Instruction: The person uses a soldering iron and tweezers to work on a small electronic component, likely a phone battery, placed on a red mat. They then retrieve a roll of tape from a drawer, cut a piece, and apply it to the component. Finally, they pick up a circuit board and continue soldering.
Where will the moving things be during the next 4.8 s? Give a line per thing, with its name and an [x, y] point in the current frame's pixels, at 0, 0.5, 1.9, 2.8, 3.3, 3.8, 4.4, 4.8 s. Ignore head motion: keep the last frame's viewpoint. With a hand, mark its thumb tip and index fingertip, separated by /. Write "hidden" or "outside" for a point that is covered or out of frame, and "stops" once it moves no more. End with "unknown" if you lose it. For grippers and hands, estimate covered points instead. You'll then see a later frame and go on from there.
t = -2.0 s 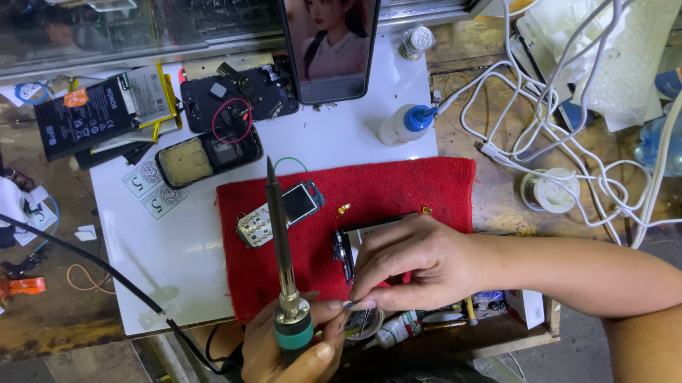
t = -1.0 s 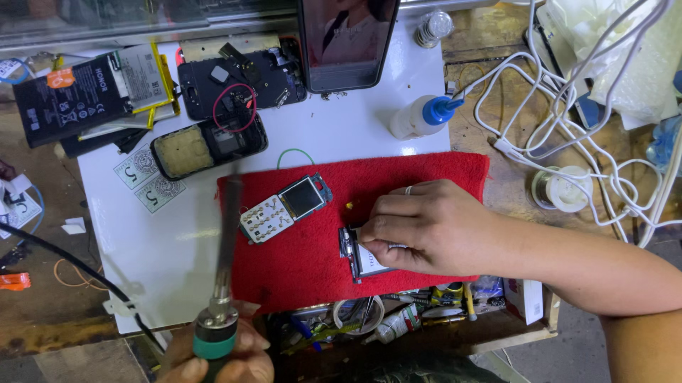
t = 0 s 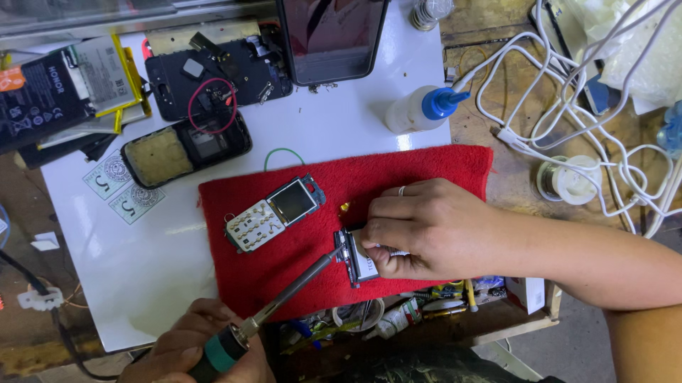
soldering iron with teal and black handle: [241, 334] [247, 335] [253, 337] [253, 336] [220, 341] [295, 311] [294, 311] [310, 303]
left hand: [196, 345]/[224, 339] [190, 338]/[183, 349] [210, 350]/[229, 344] [206, 355]/[219, 353] [193, 359]/[189, 352] [334, 329]/[321, 348] [331, 340]/[317, 339] [347, 336]/[330, 333]
right hand: [373, 249]/[376, 244] [371, 245]/[376, 239] [371, 248]/[376, 245] [367, 248]/[373, 244] [370, 252]/[372, 245] [392, 304]/[388, 291] [388, 299]/[390, 288] [385, 296]/[388, 286]

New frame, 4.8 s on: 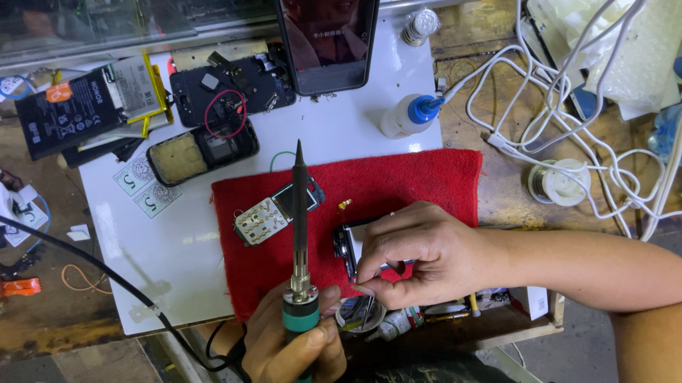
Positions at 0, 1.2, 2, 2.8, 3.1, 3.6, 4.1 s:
soldering iron with teal and black handle: [300, 297] [311, 284] [294, 275] [317, 270] [317, 276] [284, 277] [263, 298]
short thin wire: [347, 287] [351, 285] [350, 284] [349, 295] [350, 293] [346, 244] hidden
left hand: [334, 329]/[317, 325] [356, 294]/[332, 312] [341, 301]/[307, 303] [348, 300]/[331, 301] [351, 302]/[329, 304] [328, 309]/[301, 304] [244, 320]/[247, 300]
right hand: [369, 292]/[372, 282] [371, 287]/[365, 281] [370, 295]/[367, 281] [376, 306]/[361, 289] [370, 298]/[360, 286] [366, 251]/[364, 240] [357, 245]/[358, 235]

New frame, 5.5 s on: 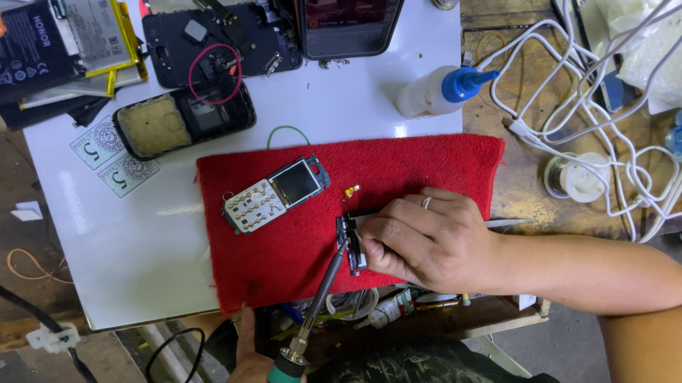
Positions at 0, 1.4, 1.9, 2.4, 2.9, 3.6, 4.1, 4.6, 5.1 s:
soldering iron with teal and black handle: [292, 356] [307, 292] [306, 296] [335, 291] [333, 294] [327, 293] [334, 288] [308, 296] [291, 350]
short thin wire: hidden [386, 298] [383, 293] [382, 292] [385, 298] [384, 293] [383, 293] [376, 258] [362, 232]
left hand: [303, 343]/[293, 309] [379, 310]/[358, 334] [377, 311]/[355, 341] [388, 302]/[380, 334] [391, 301]/[381, 336] [380, 303]/[376, 327] [381, 297]/[377, 321] [379, 323]/[351, 327] [291, 356]/[289, 336]
right hand: [362, 240]/[370, 233] [408, 295]/[403, 288] [401, 288]/[399, 282] [396, 285]/[397, 282] [403, 297]/[397, 288] [407, 283]/[394, 278] [403, 291]/[397, 283] [396, 262]/[393, 256] [381, 235]/[374, 228]

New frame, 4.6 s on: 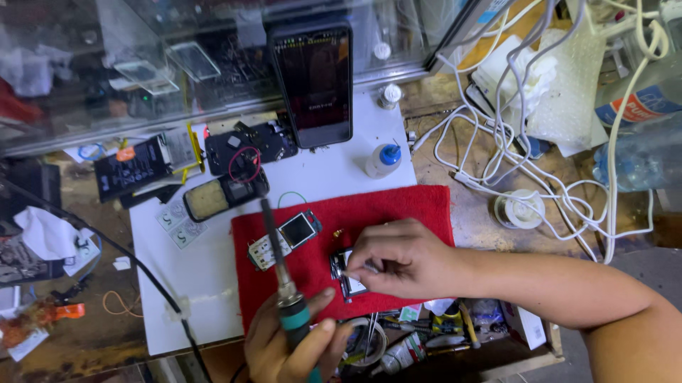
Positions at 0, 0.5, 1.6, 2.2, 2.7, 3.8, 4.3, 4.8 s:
soldering iron with teal and black handle: [290, 300] outside outside [284, 360] outside outside [327, 377] [326, 374]
short thin wire: [343, 273] [333, 255] [325, 250] stops
left hand: [348, 326]/[322, 324] outside/[290, 379] outside outside outside outside outside outside
right hand: [359, 276]/[357, 271] [348, 257]/[341, 251] [340, 257]/[333, 250] stops

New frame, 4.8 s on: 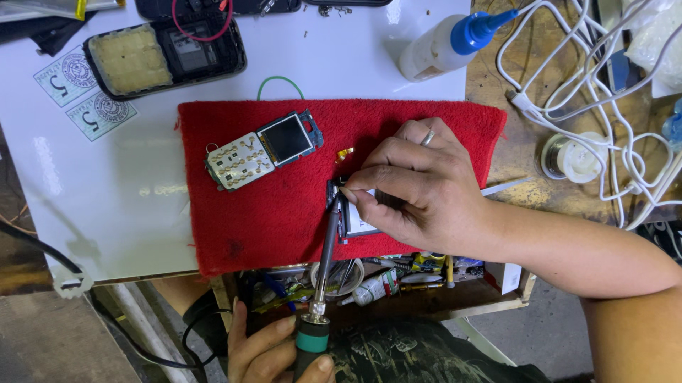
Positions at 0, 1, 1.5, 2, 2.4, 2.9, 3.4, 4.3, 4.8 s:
soldering iron with teal and black handle: [314, 320] [299, 326] [92, 274] [130, 244] [145, 204] [144, 202] [145, 204] [138, 217] [126, 272]
metal tweezers: [497, 188] [497, 188] [497, 188] [497, 188] [497, 188] [457, 207] [645, 193] [414, 160] [396, 170]
left hand: [331, 358]/[328, 352] [308, 360]/[302, 352] outside/[58, 272] [12, 285]/[77, 256] [50, 243]/[85, 220] [54, 234]/[71, 219] [54, 231]/[78, 219] [42, 253]/[81, 231] [3, 299]/[64, 286]
right hand: [356, 199]/[353, 188] [354, 195]/[349, 184] [373, 178]/[365, 163] [508, 182]/[507, 165] [590, 182]/outside [478, 249]/[474, 216] [655, 215]/[643, 217] [432, 177]/[433, 163] [404, 175]/[397, 173]

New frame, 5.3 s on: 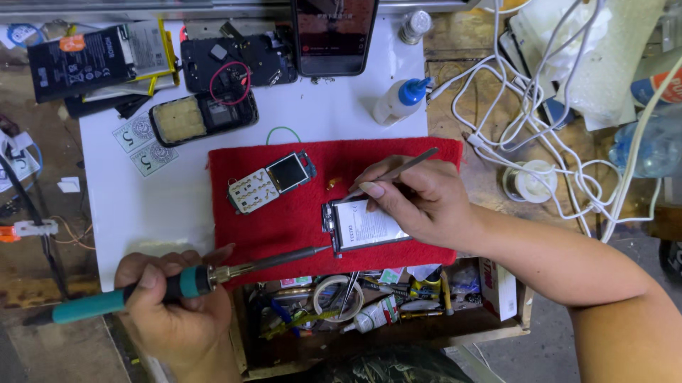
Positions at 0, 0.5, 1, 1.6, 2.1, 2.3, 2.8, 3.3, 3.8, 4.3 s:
metal tweezers: [392, 173] [374, 187] [371, 189] [370, 190] [369, 181] stops
left hand: [141, 273]/[160, 276] [149, 269]/[166, 271] [149, 269]/[167, 275] [152, 273]/[165, 276] [155, 274]/[165, 276] stops
right hand: [375, 187]/[383, 195] [358, 203]/[365, 207] [355, 204]/[361, 206] [354, 204]/[358, 206] [352, 198]/[352, 203] stops

